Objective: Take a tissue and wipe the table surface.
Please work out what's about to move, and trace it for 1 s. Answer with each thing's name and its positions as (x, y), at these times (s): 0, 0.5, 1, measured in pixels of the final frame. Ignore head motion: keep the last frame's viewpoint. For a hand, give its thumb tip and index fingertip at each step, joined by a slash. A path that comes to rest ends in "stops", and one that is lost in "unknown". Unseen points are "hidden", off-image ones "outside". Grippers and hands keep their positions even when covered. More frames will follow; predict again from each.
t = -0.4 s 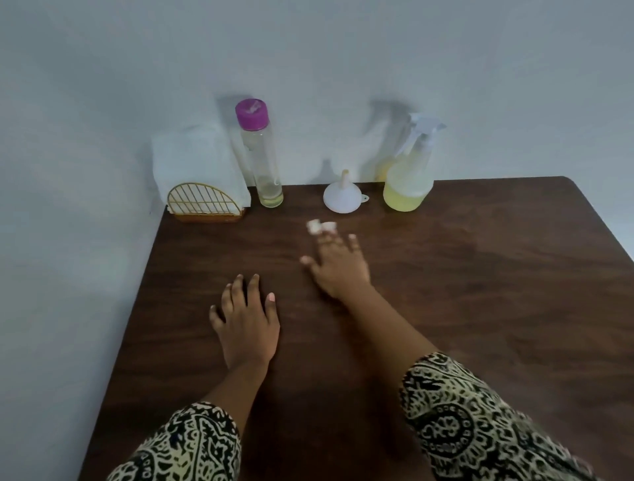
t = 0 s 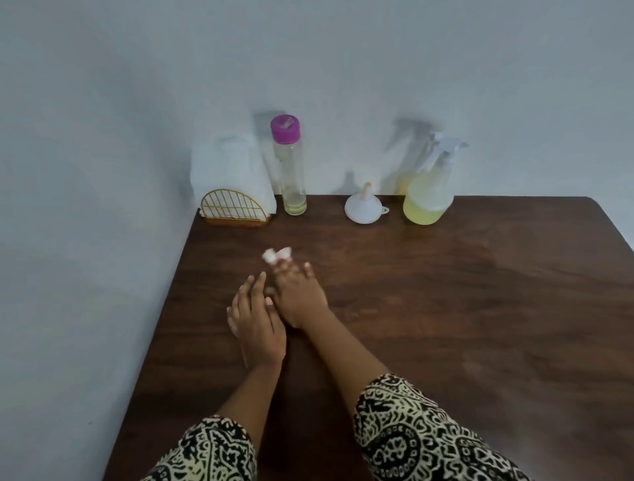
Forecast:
crumpled white tissue: (277, 256) (388, 375) outside
left hand: (267, 297)/(264, 276) (293, 371)/(290, 341) (623, 370)/outside
right hand: (272, 286)/(275, 257) (416, 406)/(393, 399) outside

